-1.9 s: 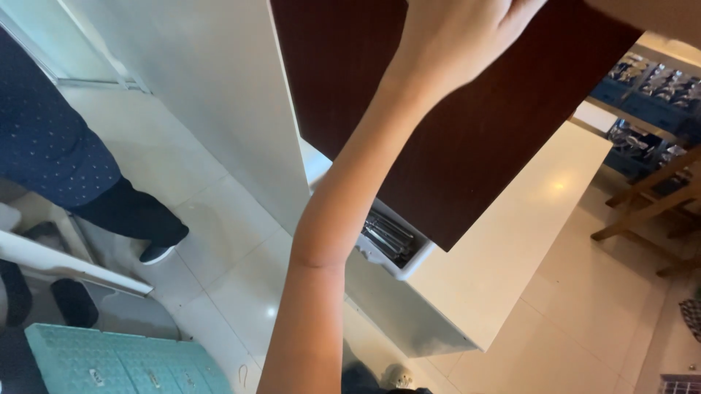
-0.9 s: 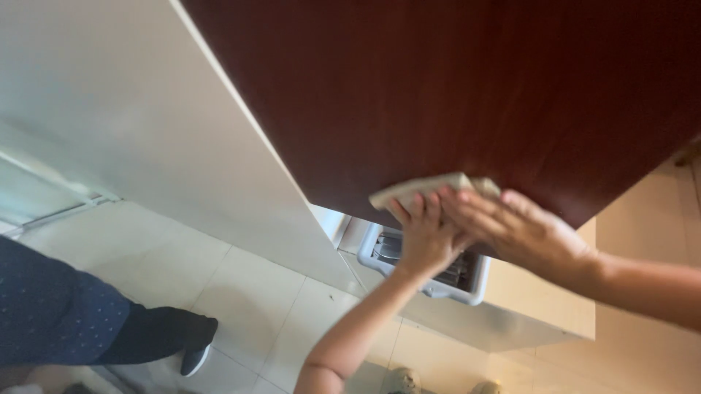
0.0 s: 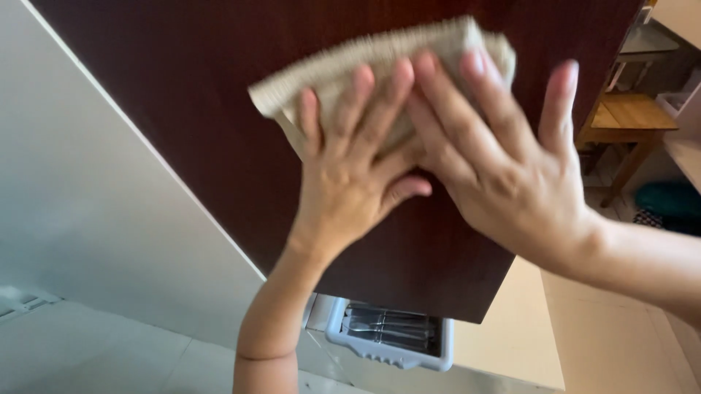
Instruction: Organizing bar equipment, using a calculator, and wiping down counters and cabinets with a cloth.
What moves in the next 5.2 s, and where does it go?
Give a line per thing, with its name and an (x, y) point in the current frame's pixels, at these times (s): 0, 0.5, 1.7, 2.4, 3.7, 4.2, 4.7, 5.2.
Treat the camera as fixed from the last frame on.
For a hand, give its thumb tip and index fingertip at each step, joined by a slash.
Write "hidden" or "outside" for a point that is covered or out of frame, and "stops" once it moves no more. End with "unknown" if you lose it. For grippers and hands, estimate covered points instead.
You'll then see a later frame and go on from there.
folded beige cleaning cloth: (383, 82) (422, 266) (560, 216) (673, 350) outside (582, 191) (527, 97) (482, 64)
left hand: (435, 188)/(445, 119) (438, 311)/(451, 280) (596, 266)/(647, 247) (644, 348)/(641, 316) outside/(676, 212) (588, 191)/(573, 185) (567, 109)/(550, 98) (510, 79)/(494, 65)
right hand: (436, 158)/(419, 93) (459, 301)/(444, 275) (660, 261)/(672, 226) outside/(688, 342) outside/(680, 200) (587, 173)/(566, 159) (608, 81)/(576, 62) (541, 58)/(540, 34)

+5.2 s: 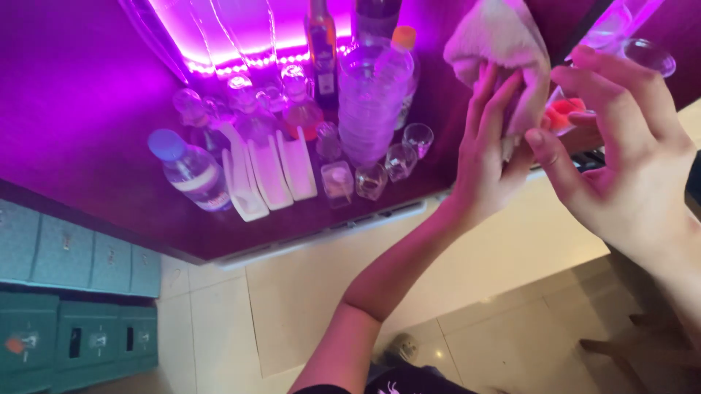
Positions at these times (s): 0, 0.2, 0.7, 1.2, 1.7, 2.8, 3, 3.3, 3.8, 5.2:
folded beige cleaning cloth: (506, 60) (486, 51) (484, 5) outside outside outside outside outside outside (606, 160)
left hand: (536, 129)/(510, 76) (512, 123)/(489, 71) (544, 127)/(520, 86) (591, 60)/outside (600, 91)/(543, 1) (599, 24)/outside outside outside (566, 76)/(505, 7) (620, 230)/(621, 180)
right hand: (536, 123)/(561, 73) (524, 101)/(527, 62) (486, 82)/(476, 23) outside (494, 60)/outside outside outside outside (524, 39)/outside outside

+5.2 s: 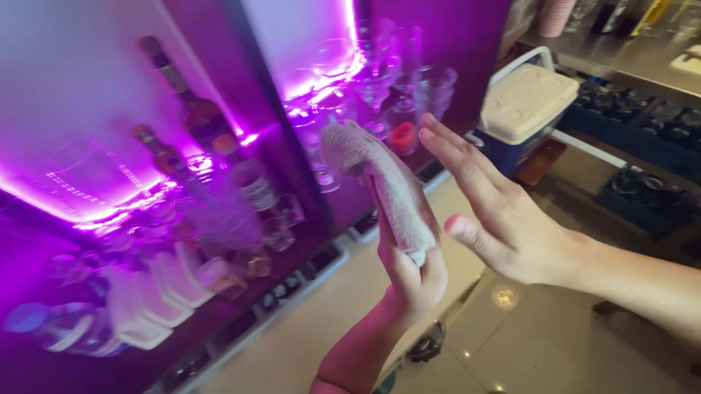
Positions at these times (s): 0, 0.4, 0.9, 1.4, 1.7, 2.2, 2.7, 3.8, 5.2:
folded beige cleaning cloth: (383, 181) (675, 136) (657, 107) (536, 55) (515, 44) (536, 80) (499, 199) (448, 263) (442, 258)
left hand: (430, 227)/(396, 193) outside/(686, 140) outside/(677, 109) (580, 95)/(550, 56) (556, 83)/(526, 44) (565, 109)/(547, 66) (492, 210)/(478, 197) (429, 276)/(425, 276) (459, 283)/(448, 275)
right hand: (442, 234)/(427, 137) outside/(668, 104) outside/(652, 77) (562, 82)/(538, 23) (536, 70)/(515, 14) (566, 97)/(532, 51) (521, 185)/(489, 161) (458, 241)/(449, 237) (461, 250)/(451, 243)

